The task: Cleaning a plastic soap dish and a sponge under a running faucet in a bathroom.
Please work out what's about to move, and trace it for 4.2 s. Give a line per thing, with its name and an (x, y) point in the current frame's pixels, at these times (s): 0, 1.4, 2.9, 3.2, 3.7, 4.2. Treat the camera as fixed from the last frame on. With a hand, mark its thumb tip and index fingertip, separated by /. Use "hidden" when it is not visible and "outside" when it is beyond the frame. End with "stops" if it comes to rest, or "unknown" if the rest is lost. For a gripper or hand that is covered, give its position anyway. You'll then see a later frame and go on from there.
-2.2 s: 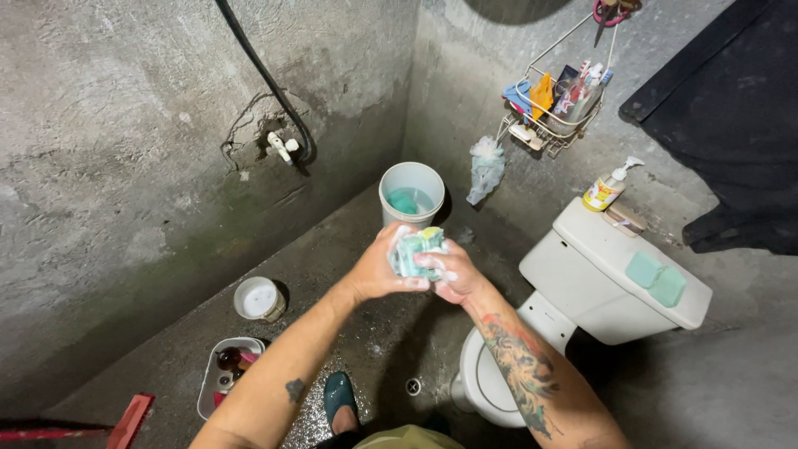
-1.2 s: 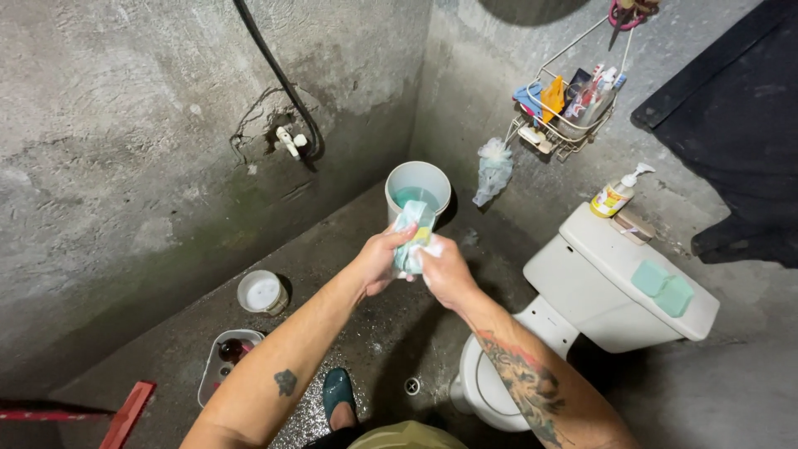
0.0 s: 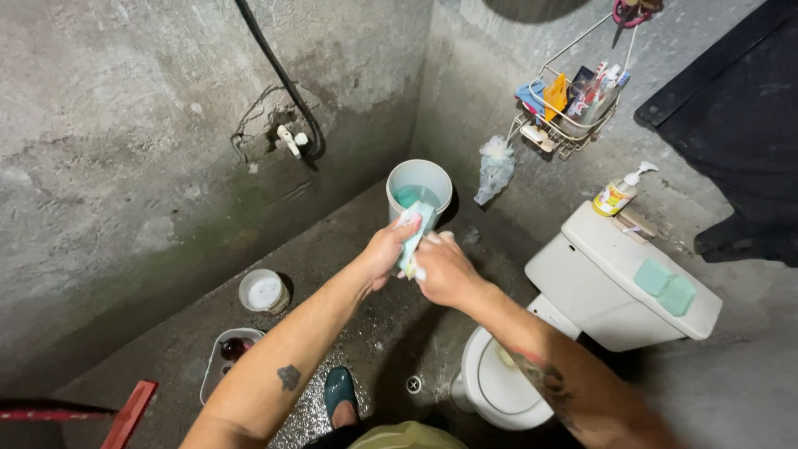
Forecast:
translucent teal plastic soap dish: (415, 232) (394, 238) (413, 233) (408, 240) (405, 248) (398, 233)
yellow and green sponge: (413, 268) (424, 231) (455, 217) (448, 222) (440, 230) (410, 248)
left hand: (416, 221)/(423, 215) (414, 254)/(417, 242) (393, 270)/(413, 215) (397, 239)/(417, 211) (402, 256)/(420, 221) (406, 264)/(402, 208)
right hand: (414, 269)/(404, 269) (414, 241)/(422, 220) (441, 226)/(445, 210) (434, 230)/(436, 213) (436, 243)/(440, 221) (416, 255)/(414, 245)

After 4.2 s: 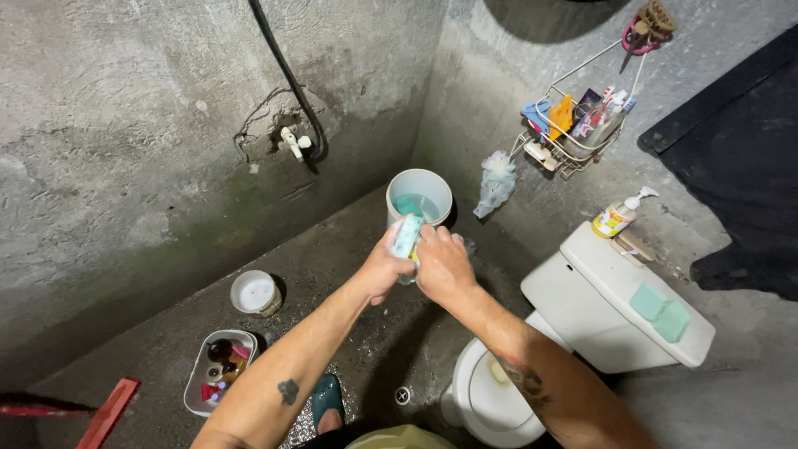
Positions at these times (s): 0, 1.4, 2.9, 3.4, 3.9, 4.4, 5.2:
translucent teal plastic soap dish: (405, 239) (399, 246) (400, 232) (392, 244) (389, 260) (390, 257) (394, 250)
left hand: (412, 271)/(410, 215) (409, 279)/(405, 216) (399, 270)/(402, 201) (364, 218)/(408, 215) (385, 234)/(412, 240) (397, 264)/(415, 238) (400, 259)/(416, 229)
right hand: (422, 262)/(420, 252) (416, 272)/(413, 259) (411, 272)/(405, 259) (426, 266)/(412, 255) (432, 271)/(412, 253) (425, 262)/(411, 245) (423, 256)/(414, 239)

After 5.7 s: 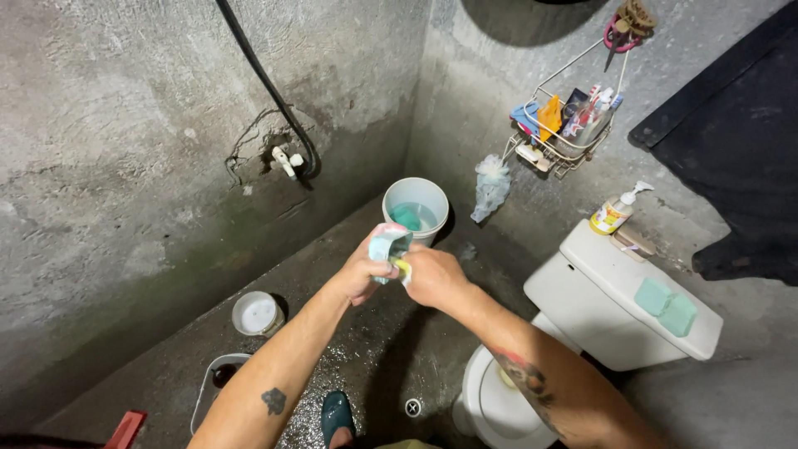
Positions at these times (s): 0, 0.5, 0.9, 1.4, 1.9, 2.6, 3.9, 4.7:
translucent teal plastic soap dish: (389, 249) (392, 250) (390, 252) (382, 253) (366, 248) (361, 243) (381, 201) (380, 197)
yellow and green sponge: (403, 268) (408, 262) (404, 264) (399, 266) (381, 272) (356, 283) (398, 228) (427, 197)
left hand: (392, 274)/(405, 231) (393, 274)/(409, 234) (392, 282)/(409, 236) (383, 277)/(400, 233) (366, 268)/(381, 230) (351, 244)/(369, 220) (393, 208)/(385, 186) (375, 194)/(384, 177)
right hand: (409, 273)/(405, 272) (410, 276)/(401, 277) (407, 271)/(399, 269) (401, 271)/(390, 267) (375, 283)/(368, 279) (361, 286)/(350, 272) (396, 233)/(392, 239) (428, 204)/(417, 195)

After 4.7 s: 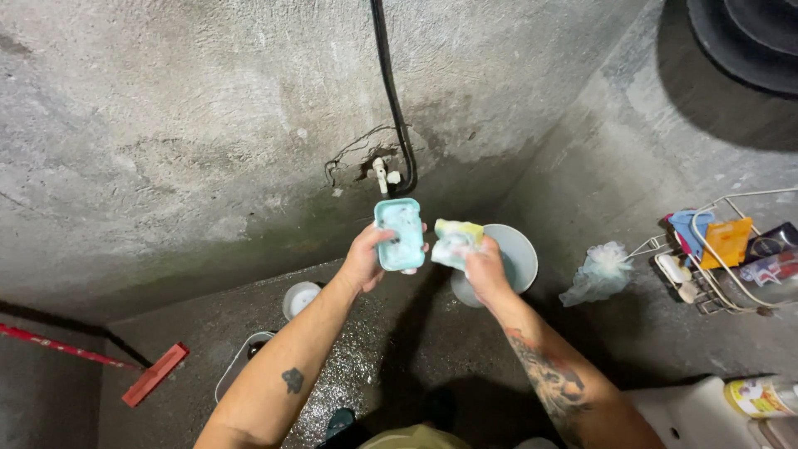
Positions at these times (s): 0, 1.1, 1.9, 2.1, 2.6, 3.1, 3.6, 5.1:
translucent teal plastic soap dish: (399, 234) (356, 295) (360, 299) (368, 289) (386, 274) (443, 240) (420, 257) (423, 228)
yellow and green sponge: (456, 242) (419, 288) (386, 300) (408, 302) (428, 311) (487, 256) (455, 261) (432, 253)
left hand: (392, 233)/(413, 212) (365, 283)/(367, 259) (368, 285)/(370, 262) (373, 274)/(373, 253) (393, 255)/(385, 240) (430, 230)/(434, 226) (408, 255)/(407, 233) (410, 227)/(407, 218)
right hand: (454, 250)/(448, 235) (411, 295)/(412, 278) (386, 307)/(380, 287) (401, 312)/(399, 297) (418, 315)/(418, 299) (464, 254)/(471, 242) (449, 260)/(448, 244) (432, 242)/(428, 251)

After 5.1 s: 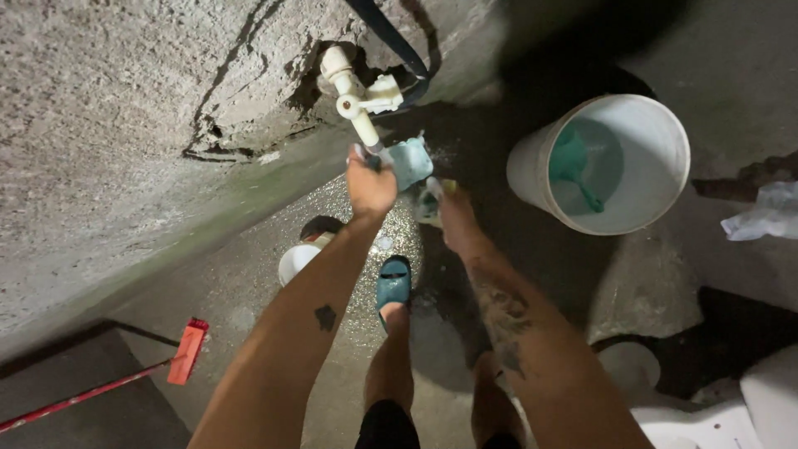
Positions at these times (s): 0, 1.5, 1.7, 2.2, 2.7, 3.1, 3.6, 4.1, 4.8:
translucent teal plastic soap dish: (408, 162) (405, 174) (405, 172) (407, 177) (408, 178) (410, 171) (405, 179) (404, 181) (405, 188)
yellow and green sponge: (434, 200) (441, 182) (441, 180) (443, 185) (441, 183) (449, 171) (443, 170) (440, 165) (434, 168)
left hand: (385, 168)/(375, 151) (370, 166)/(382, 133) (389, 151)/(397, 140) (394, 149)/(394, 148) (397, 150)/(401, 158) (390, 157)/(404, 137) (403, 166)/(393, 174) (398, 158)/(400, 149) (413, 153)/(415, 157)
right hand: (429, 182)/(426, 195) (421, 192)/(424, 192) (424, 189)/(427, 193) (426, 192)/(428, 195) (425, 194)/(429, 195) (428, 177)/(431, 174) (427, 177)/(427, 173) (417, 167)/(420, 162) (414, 168)/(414, 173)

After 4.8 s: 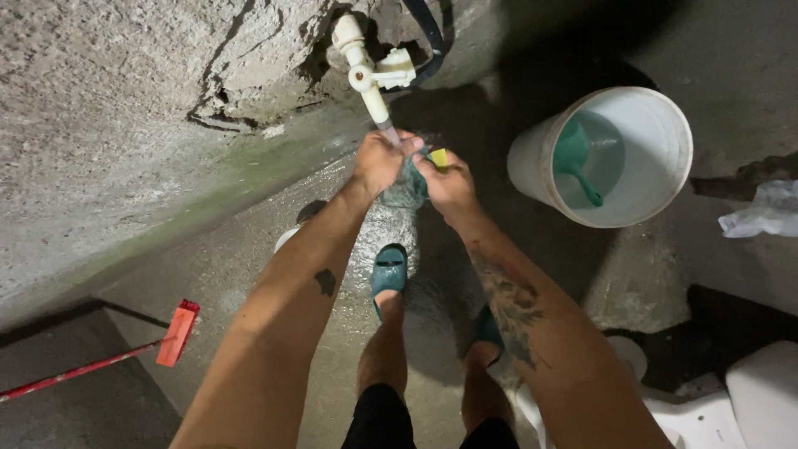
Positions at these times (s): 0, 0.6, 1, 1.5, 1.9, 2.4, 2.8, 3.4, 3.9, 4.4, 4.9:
translucent teal plastic soap dish: (408, 178) (409, 177) (405, 177) (384, 187) (370, 221) (369, 313) outside outside outside outside outside
yellow and green sponge: (438, 158) (435, 159) (426, 155) (390, 130) (435, 189) (436, 284) (422, 428) outside outside outside outside
left hand: (417, 143)/(418, 147) (404, 135)/(408, 138) (404, 136)/(410, 139) (359, 154)/(366, 148) (354, 208)/(341, 179) (327, 321)/(346, 269) outside outside outside outside outside
right hand: (417, 158)/(417, 163) (417, 162)/(413, 150) (411, 155)/(412, 138) (385, 131)/(382, 91) (416, 194)/(429, 160) (402, 286)/(409, 248) (387, 440)/(403, 395) outside outside outside outside

